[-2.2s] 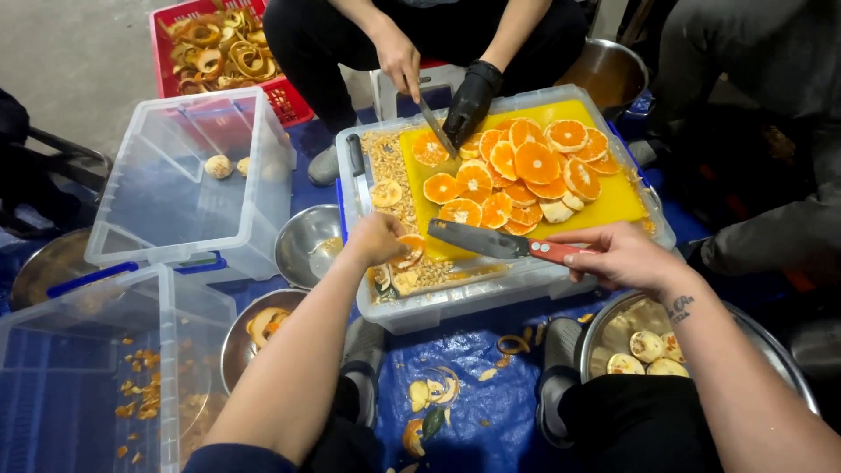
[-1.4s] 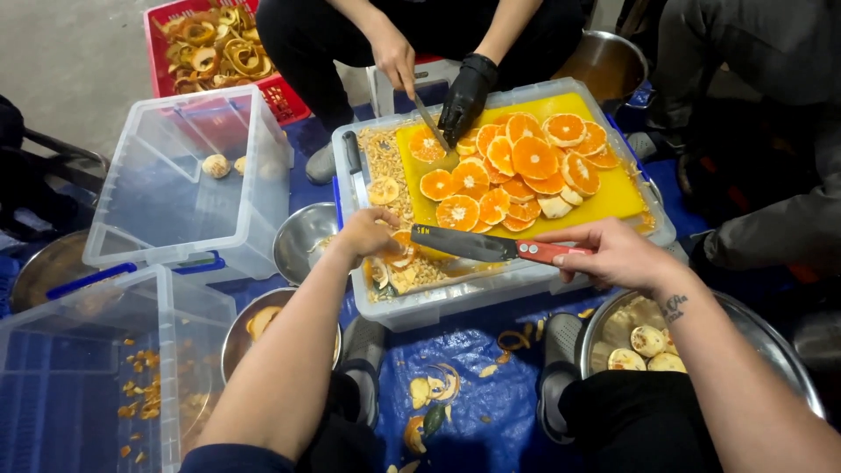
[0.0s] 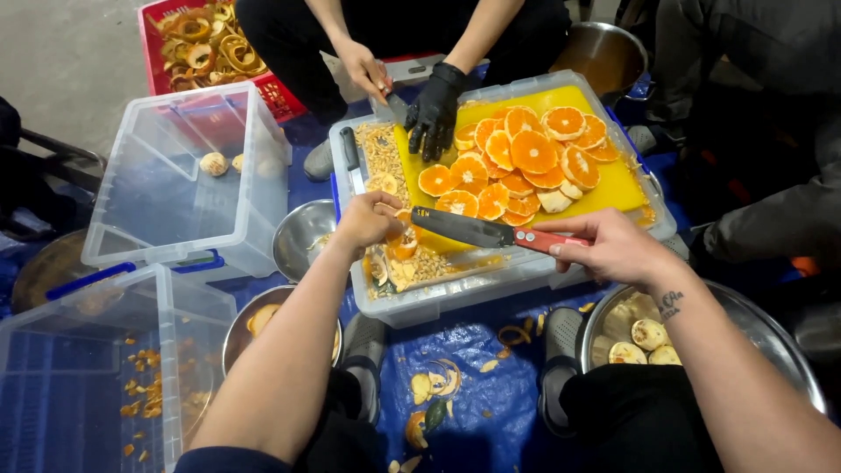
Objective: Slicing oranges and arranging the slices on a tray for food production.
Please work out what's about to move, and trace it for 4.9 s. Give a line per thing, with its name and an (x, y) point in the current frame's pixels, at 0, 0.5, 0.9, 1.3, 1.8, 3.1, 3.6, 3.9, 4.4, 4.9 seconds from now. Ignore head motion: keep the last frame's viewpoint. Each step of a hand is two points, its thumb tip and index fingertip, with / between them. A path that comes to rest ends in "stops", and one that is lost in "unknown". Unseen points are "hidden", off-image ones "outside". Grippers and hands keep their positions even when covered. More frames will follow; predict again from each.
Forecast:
red-handled knife: (501, 234) (508, 231) (509, 230) (522, 217) (512, 214) hidden hidden hidden (531, 180) (511, 197)
orange slice: (401, 236) (400, 224) (402, 215) (403, 207) (407, 206) hidden hidden hidden (398, 189) (397, 194)
left hand: (399, 230)/(399, 207) (402, 220)/(401, 197) (407, 209)/(414, 182) (395, 206)/(400, 182) (398, 199)/(405, 182) outside outside (69, 312)/(69, 286) (390, 184)/(397, 169) (393, 172)/(396, 168)
right hand: (556, 249)/(537, 223) (566, 247)/(542, 219) (568, 247)/(543, 222) (578, 239)/(553, 214) (567, 241)/(548, 212) (401, 175)/(401, 180) unknown

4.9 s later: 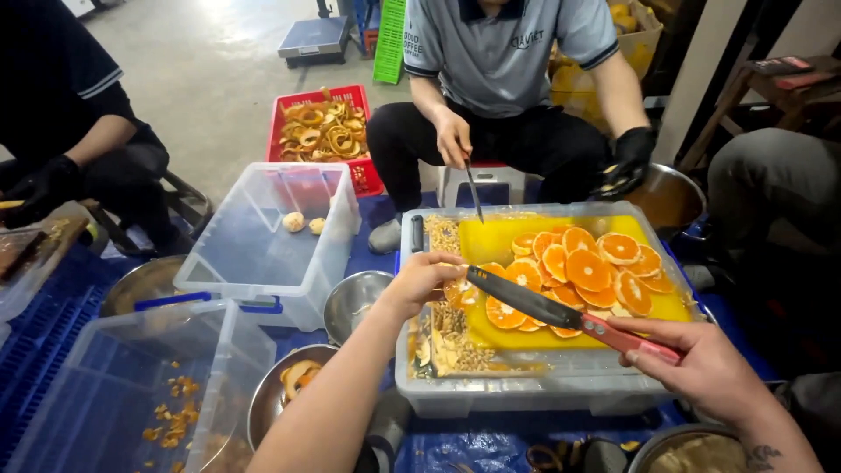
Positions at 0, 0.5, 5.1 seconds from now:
red-handled knife: (569, 317) (578, 313) (544, 371)
left hand: (463, 271)/(466, 268) (457, 275)/(462, 272) (416, 296)/(405, 274)
right hand: (630, 359)/(611, 321) (638, 355)/(616, 316) outside

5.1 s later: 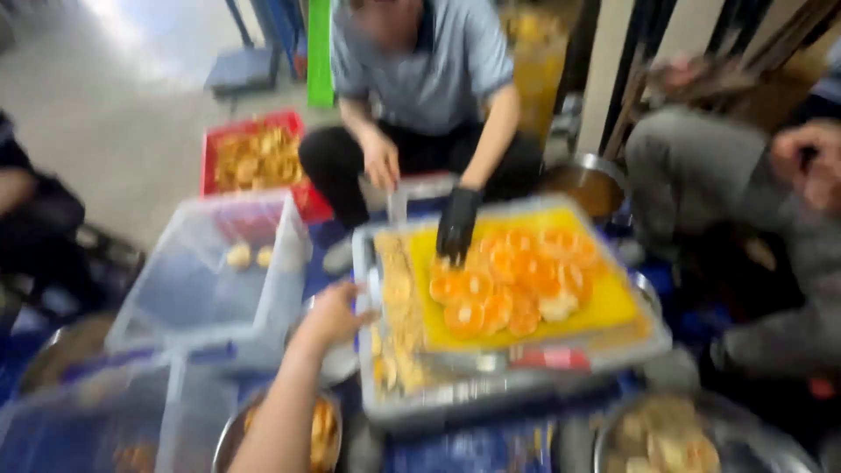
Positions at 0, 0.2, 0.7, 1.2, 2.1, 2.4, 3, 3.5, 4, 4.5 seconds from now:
red-handled knife: (499, 359) (499, 359) (500, 353) (566, 369) (563, 348) (569, 312) (579, 319) (569, 323) (561, 315) (560, 325)
orange slice with white pith: (465, 317) (465, 317) (465, 317) (487, 306) (443, 314) (441, 290) (465, 280) (459, 278) (455, 274) (449, 273)
left hand: (380, 303)/(367, 282) (377, 300)/(361, 278) (450, 297)/(436, 278) (484, 324)/(468, 308) (423, 308)/(421, 297) (418, 292)/(413, 277) (436, 293)/(432, 275) (428, 292)/(428, 276) (429, 285)/(429, 271) (426, 280)/(427, 269)
right hand: (614, 455)/(535, 449) (584, 360)/(594, 382) (564, 374)/(554, 345) (626, 405)/(625, 389) (641, 316)/(635, 331) (658, 309)/(622, 311) (630, 335)/(623, 325) (622, 339)/(616, 328) (614, 334)/(608, 324) (610, 341)/(604, 331)

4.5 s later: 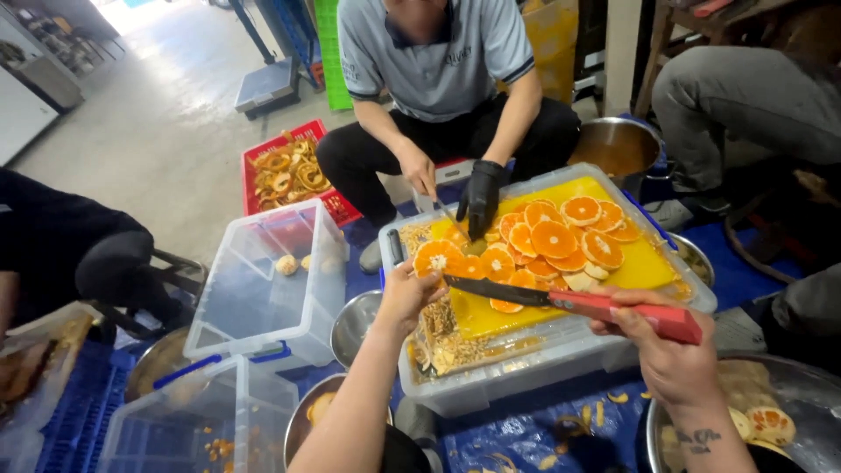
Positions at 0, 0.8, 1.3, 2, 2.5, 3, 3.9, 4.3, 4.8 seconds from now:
red-handled knife: (557, 300) (565, 289) (559, 291) (549, 289) (553, 287) (554, 287) (584, 285) (578, 279) (577, 279)
orange slice with white pith: (438, 261) (444, 257) (444, 261) (442, 269) (448, 268) (450, 270) (453, 279) (468, 275) (468, 276)
left hand: (439, 272)/(440, 262) (444, 268)/(445, 259) (445, 272)/(440, 263) (440, 280)/(441, 272) (445, 278)/(446, 267) (444, 275)/(448, 270) (446, 287)/(450, 285) (457, 281)/(454, 279) (453, 274)/(453, 276)
right hand: (616, 312)/(610, 303) (625, 302)/(622, 296) (618, 300)/(612, 293) (612, 300)/(606, 292) (616, 301)/(609, 292) (614, 301)/(608, 292) (642, 286)/(628, 271) (636, 282)/(631, 269) (638, 280)/(635, 268)

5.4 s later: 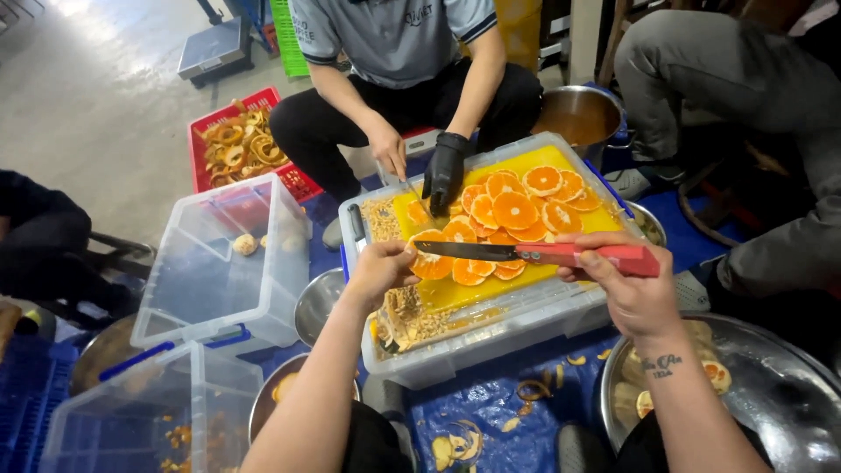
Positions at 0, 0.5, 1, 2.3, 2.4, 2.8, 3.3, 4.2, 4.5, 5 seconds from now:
red-handled knife: (526, 252) (513, 266) (515, 252) (524, 240) (521, 239) (517, 239) (506, 253) (514, 254) (519, 254) (530, 278)
orange slice with white pith: (430, 254) (421, 247) (423, 243) (416, 222) (413, 217) (402, 215) (398, 225) (407, 231) (411, 236) (406, 273)
left hand: (414, 249)/(419, 252) (402, 243)/(408, 249) (404, 241)/(409, 243) (404, 232)/(403, 228) (408, 230)/(401, 226) (404, 226)/(394, 225) (391, 228)/(385, 232) (396, 228)/(394, 235) (401, 235)/(394, 236) (411, 271)/(420, 264)
right hand: (580, 255)/(578, 242) (561, 274)/(561, 261) (569, 256)/(567, 246) (587, 235)/(587, 230) (581, 238)/(582, 233) (586, 245)/(585, 237) (571, 267)/(567, 255) (579, 260)/(575, 249) (584, 256)/(580, 246) (564, 266)/(556, 262)

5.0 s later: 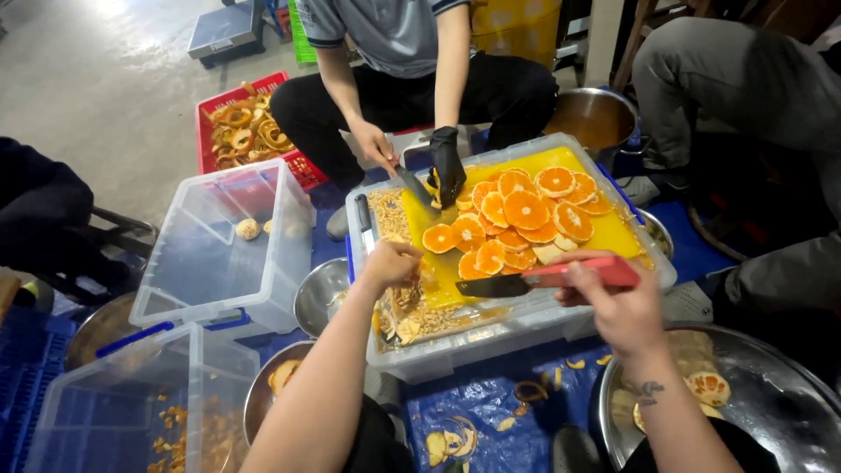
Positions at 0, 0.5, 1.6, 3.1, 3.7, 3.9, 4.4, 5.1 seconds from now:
red-handled knife: (536, 279) (509, 287) (487, 326) (484, 328) (522, 306) (520, 298) (508, 295) (489, 317)
orange slice with white pith: (410, 267) (406, 260) (365, 245) (387, 260) (393, 261) (390, 261) (382, 261) (400, 286)
left hand: (414, 265)/(424, 258) (403, 252)/(405, 256) (362, 271)/(348, 226) (381, 264)/(375, 248) (387, 261)/(379, 252) (386, 259)/(379, 253) (379, 259)/(371, 253) (400, 286)/(405, 280)
right hand: (572, 268)/(564, 263) (550, 302)/(535, 283) (512, 391)/(519, 352) (517, 388)/(518, 350) (551, 353)/(551, 320) (546, 344)/(547, 311) (539, 339)/(535, 305) (507, 373)/(510, 329)

